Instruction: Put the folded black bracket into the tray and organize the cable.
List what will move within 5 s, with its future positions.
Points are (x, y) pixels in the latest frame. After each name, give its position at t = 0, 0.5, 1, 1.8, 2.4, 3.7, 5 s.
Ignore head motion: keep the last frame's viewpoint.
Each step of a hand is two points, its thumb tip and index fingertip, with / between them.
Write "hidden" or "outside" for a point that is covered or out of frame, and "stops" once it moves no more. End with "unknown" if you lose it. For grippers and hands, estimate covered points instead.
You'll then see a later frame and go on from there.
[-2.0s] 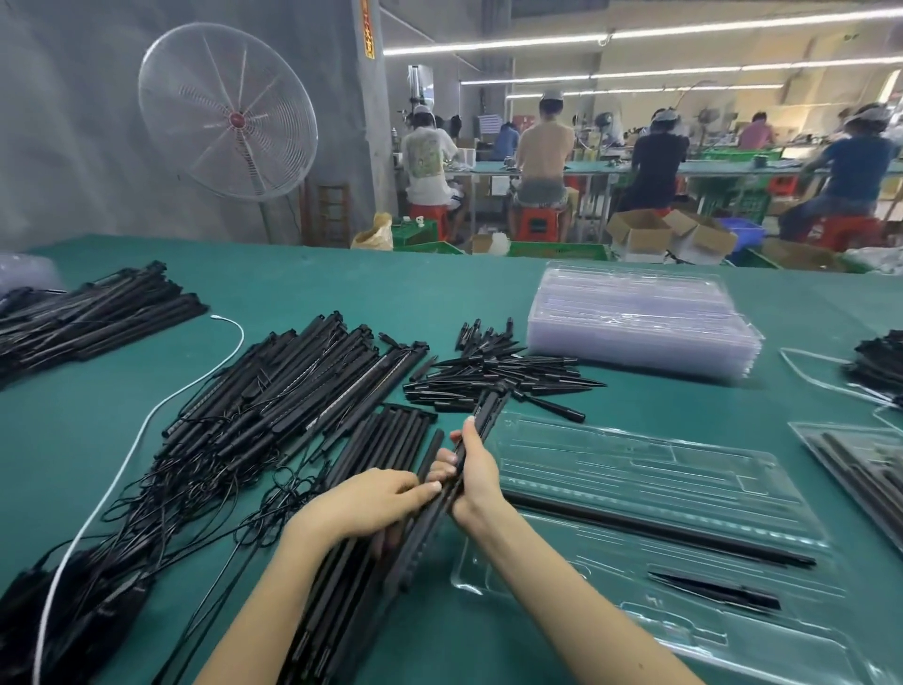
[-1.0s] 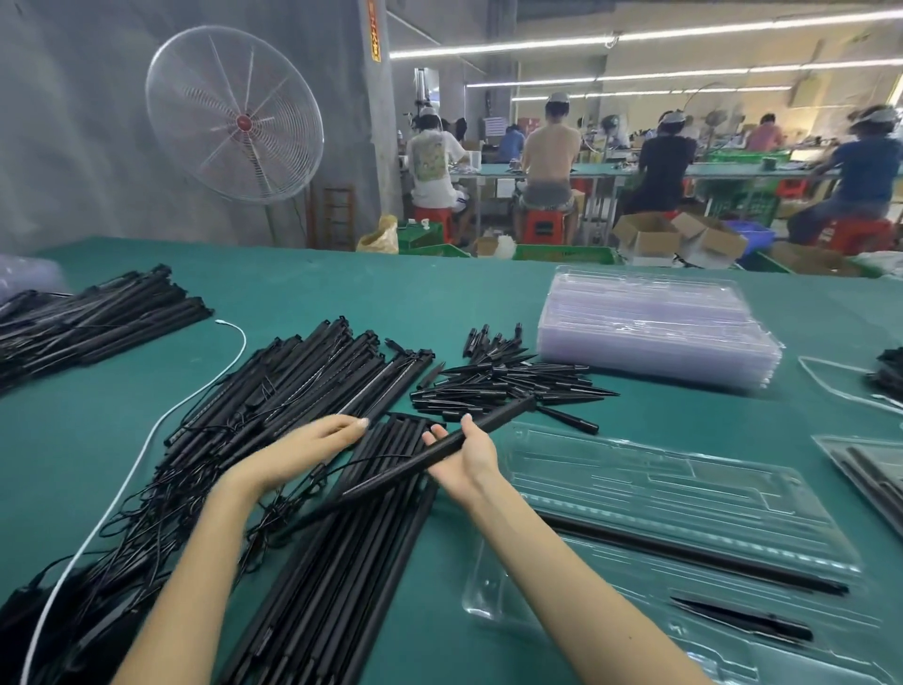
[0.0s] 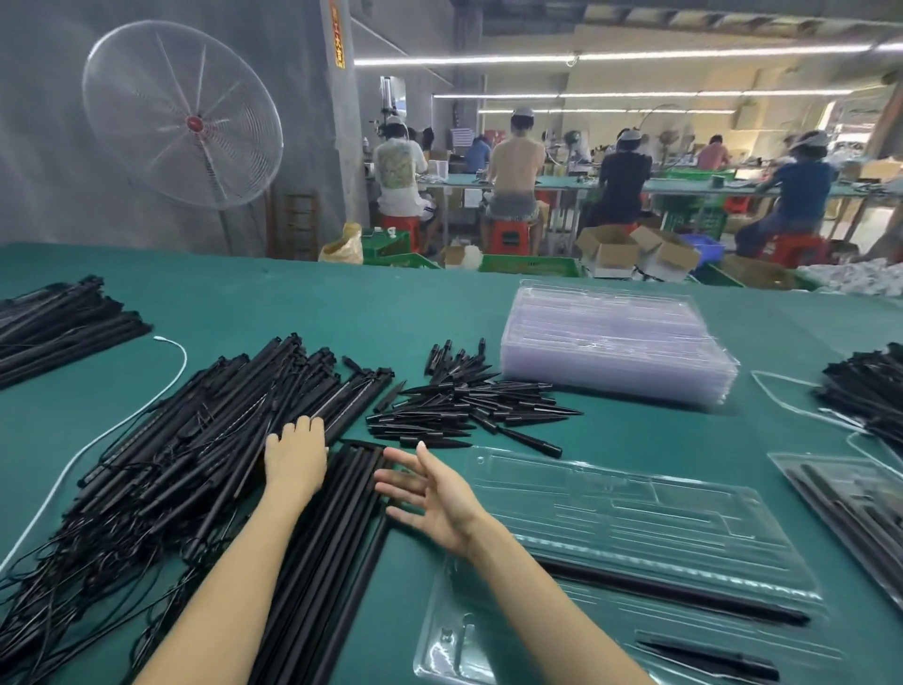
folded black bracket with cable: (330, 427) (321, 433) (324, 430) (411, 475) (428, 456) (531, 442) (354, 462)
left hand: (325, 439)/(313, 421) (306, 452)/(289, 455) (326, 419)/(331, 455) (308, 652)/(305, 643) (399, 419)/(363, 402) (346, 646)/outside (171, 491)/(187, 489)
right hand: (417, 444)/(381, 455) (415, 468)/(392, 471) (410, 467)/(389, 467) (426, 432)/(417, 443) (382, 440)/(361, 453) (474, 427)/(499, 438) (266, 510)/(284, 488)

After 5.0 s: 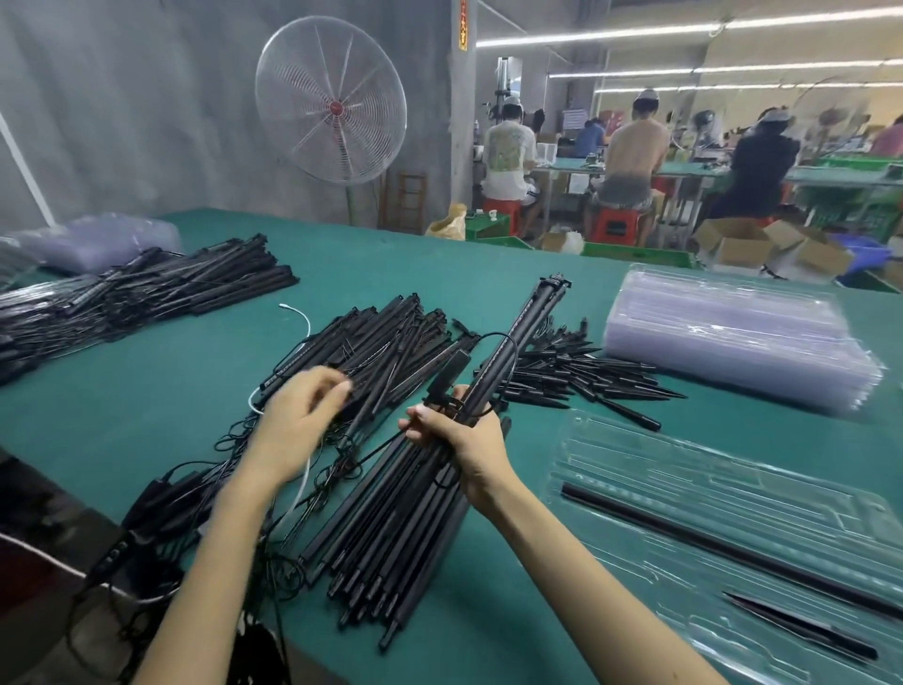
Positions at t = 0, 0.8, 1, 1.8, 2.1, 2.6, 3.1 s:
folded black bracket with cable: (487, 384) (476, 380) (471, 376) (516, 377) (583, 387) (821, 349) (673, 293)
white cable: (303, 473) (298, 462) (283, 457) (270, 451) (281, 453) (304, 419) (304, 419)
left hand: (351, 385)/(358, 388) (278, 525)/(303, 504) (280, 516)/(281, 505) (218, 525)/(277, 472) (266, 470)/(285, 457) (407, 490)/(412, 455) (730, 288)/(681, 270)
right hand: (414, 412)/(423, 401) (407, 408)/(423, 398) (403, 415)/(419, 401) (442, 410)/(462, 393) (510, 382)/(525, 377) (734, 316)/(767, 329) (682, 393)/(666, 347)

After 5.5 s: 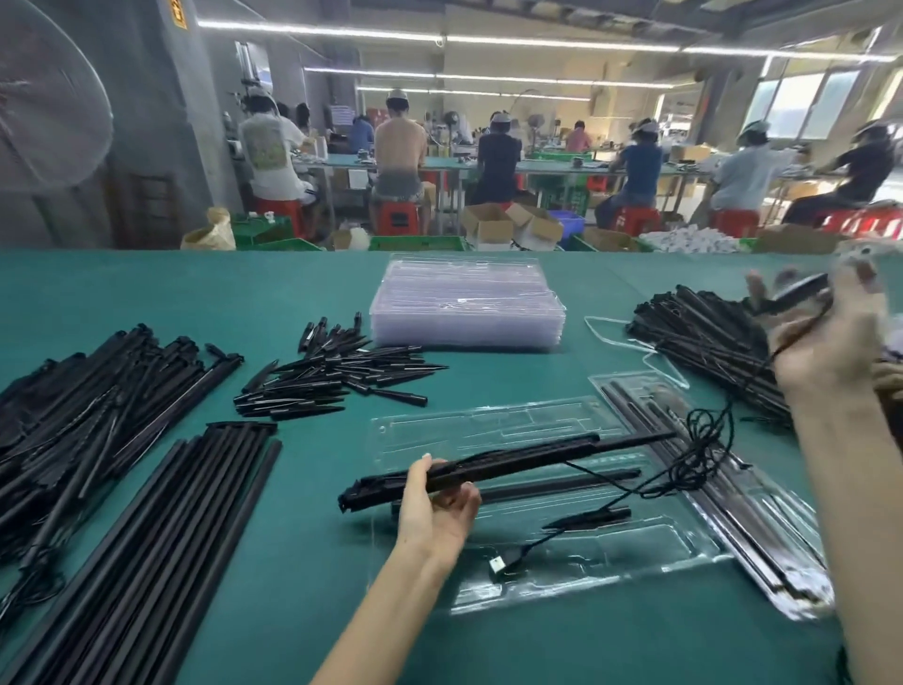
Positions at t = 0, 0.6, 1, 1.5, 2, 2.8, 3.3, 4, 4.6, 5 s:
folded black bracket with cable: (487, 465) (451, 505) (424, 475) (411, 547) (412, 556) (399, 553) (413, 522) (438, 500) (434, 485) (428, 468)
left hand: (437, 457)/(451, 472) (393, 466)/(415, 482) (348, 455)/(372, 468) (348, 462)/(358, 484) (384, 459)/(389, 494) (345, 465)/(356, 494) (352, 477)/(372, 496) (394, 481)/(412, 485) (302, 458)/(316, 471) (289, 460)/(302, 474)
right hand: (841, 259)/(833, 264) (597, 406)/(591, 391) (562, 550)/(564, 512) (595, 488)/(608, 489) (535, 523)/(526, 509) (772, 411)/(768, 415) (646, 464)/(657, 467) (515, 536)/(518, 499) (519, 495)/(560, 483) (568, 464)/(606, 462)

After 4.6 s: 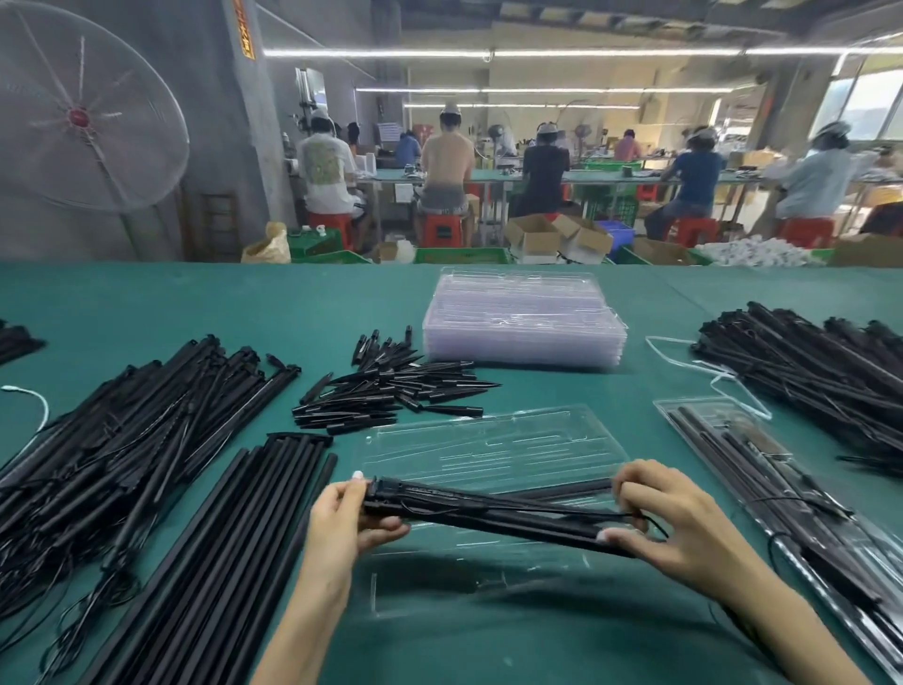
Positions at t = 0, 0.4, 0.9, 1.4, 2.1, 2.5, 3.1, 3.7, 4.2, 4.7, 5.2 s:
folded black bracket with cable: (497, 514) (488, 494) (497, 516) (494, 524) (487, 524) (487, 532) (480, 531) (481, 530) (481, 529) (473, 534) (471, 532)
open clear plastic clamshell tray: (501, 507) (501, 507) (501, 507) (501, 507) (486, 509) (483, 511) stops
left hand: (362, 476)/(374, 490) (348, 478)/(361, 493) (357, 494)/(366, 512) (376, 519)/(360, 511) (411, 558)/(433, 529) (396, 561)/(426, 544) (404, 542)/(424, 526) (392, 537)/(406, 524) (383, 581)/(411, 562) (508, 519)/(514, 480) (518, 532)/(536, 497)
right hand: (591, 533)/(637, 523) (643, 501)/(686, 501) (641, 493)/(649, 510) (635, 498)/(662, 517) (651, 510)/(627, 499) (582, 545)/(608, 567) (595, 514)/(655, 534) (574, 507)/(627, 511) (577, 508)/(625, 513) (578, 514)/(613, 509) (693, 483)/(688, 481)

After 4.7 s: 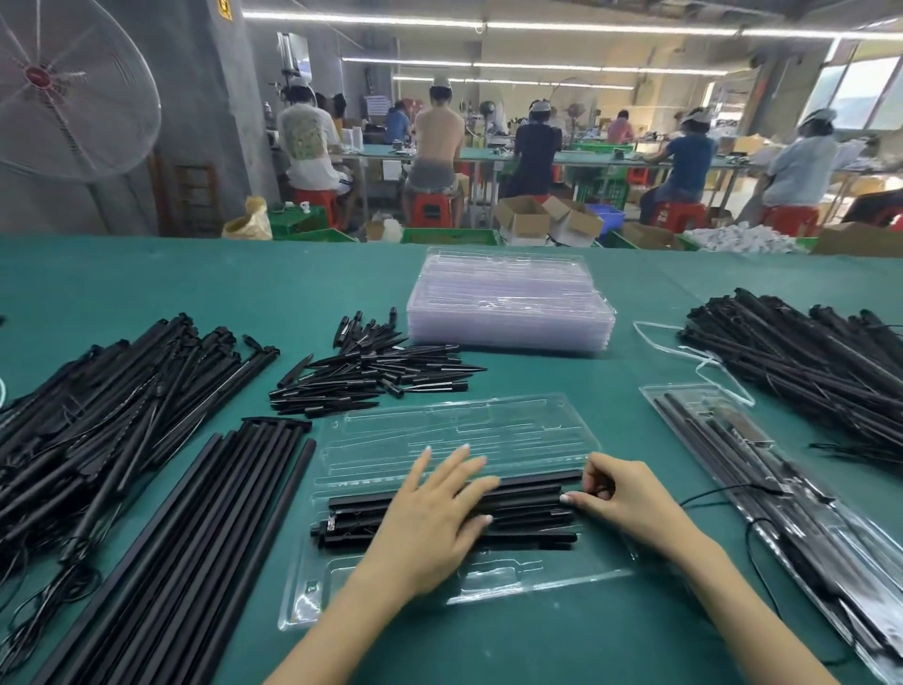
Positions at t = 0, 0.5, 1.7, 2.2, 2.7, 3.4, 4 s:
left hand: (490, 507)/(497, 468) (500, 521)/(519, 485) (718, 590)/(692, 532) (805, 618)/(773, 607) (245, 539)/(213, 494) (504, 557)/(513, 530) (497, 571)/(505, 575)
right hand: (562, 502)/(597, 496) (678, 471)/(673, 469) (654, 443)/(670, 456) (659, 426)/(664, 428) (649, 474)/(674, 484) (642, 490)/(651, 500) (645, 493)/(652, 505)

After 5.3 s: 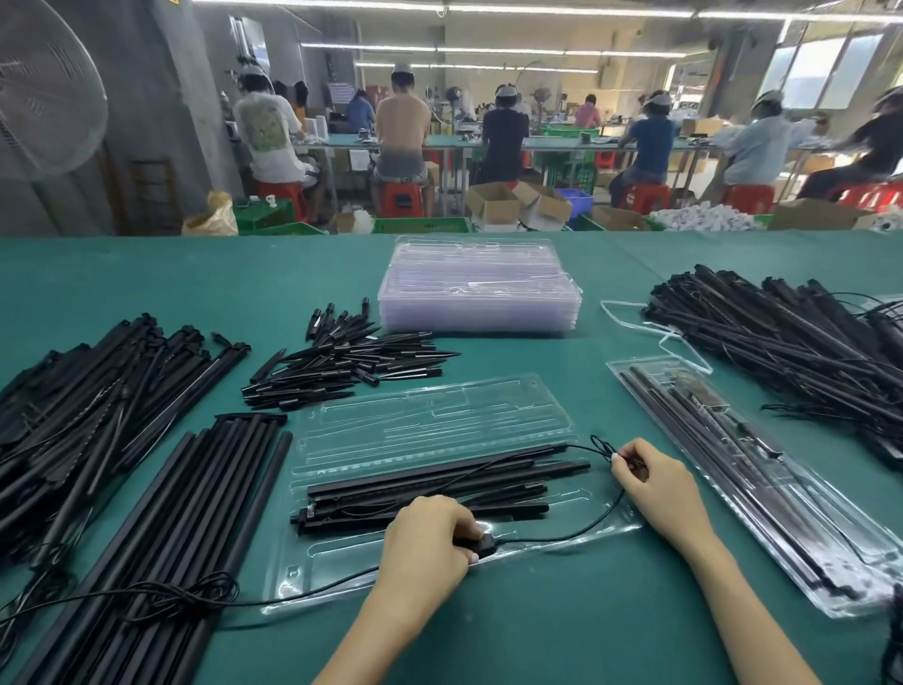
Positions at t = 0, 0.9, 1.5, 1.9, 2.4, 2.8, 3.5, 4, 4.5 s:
left hand: (470, 537)/(483, 525) (429, 560)/(509, 504) (564, 548)/(532, 451) (547, 544)/(537, 477) (534, 524)/(541, 481) (548, 551)/(543, 482) (553, 557)/(542, 479) (546, 551)/(540, 479) (527, 535)/(530, 476)
right hand: (613, 461)/(618, 472) (633, 463)/(621, 457) (631, 491)/(609, 471) (631, 495)/(620, 460) (673, 517)/(630, 494) (643, 528)/(633, 518) (577, 489)/(550, 492) (557, 546)/(563, 546) (553, 537)/(567, 538)

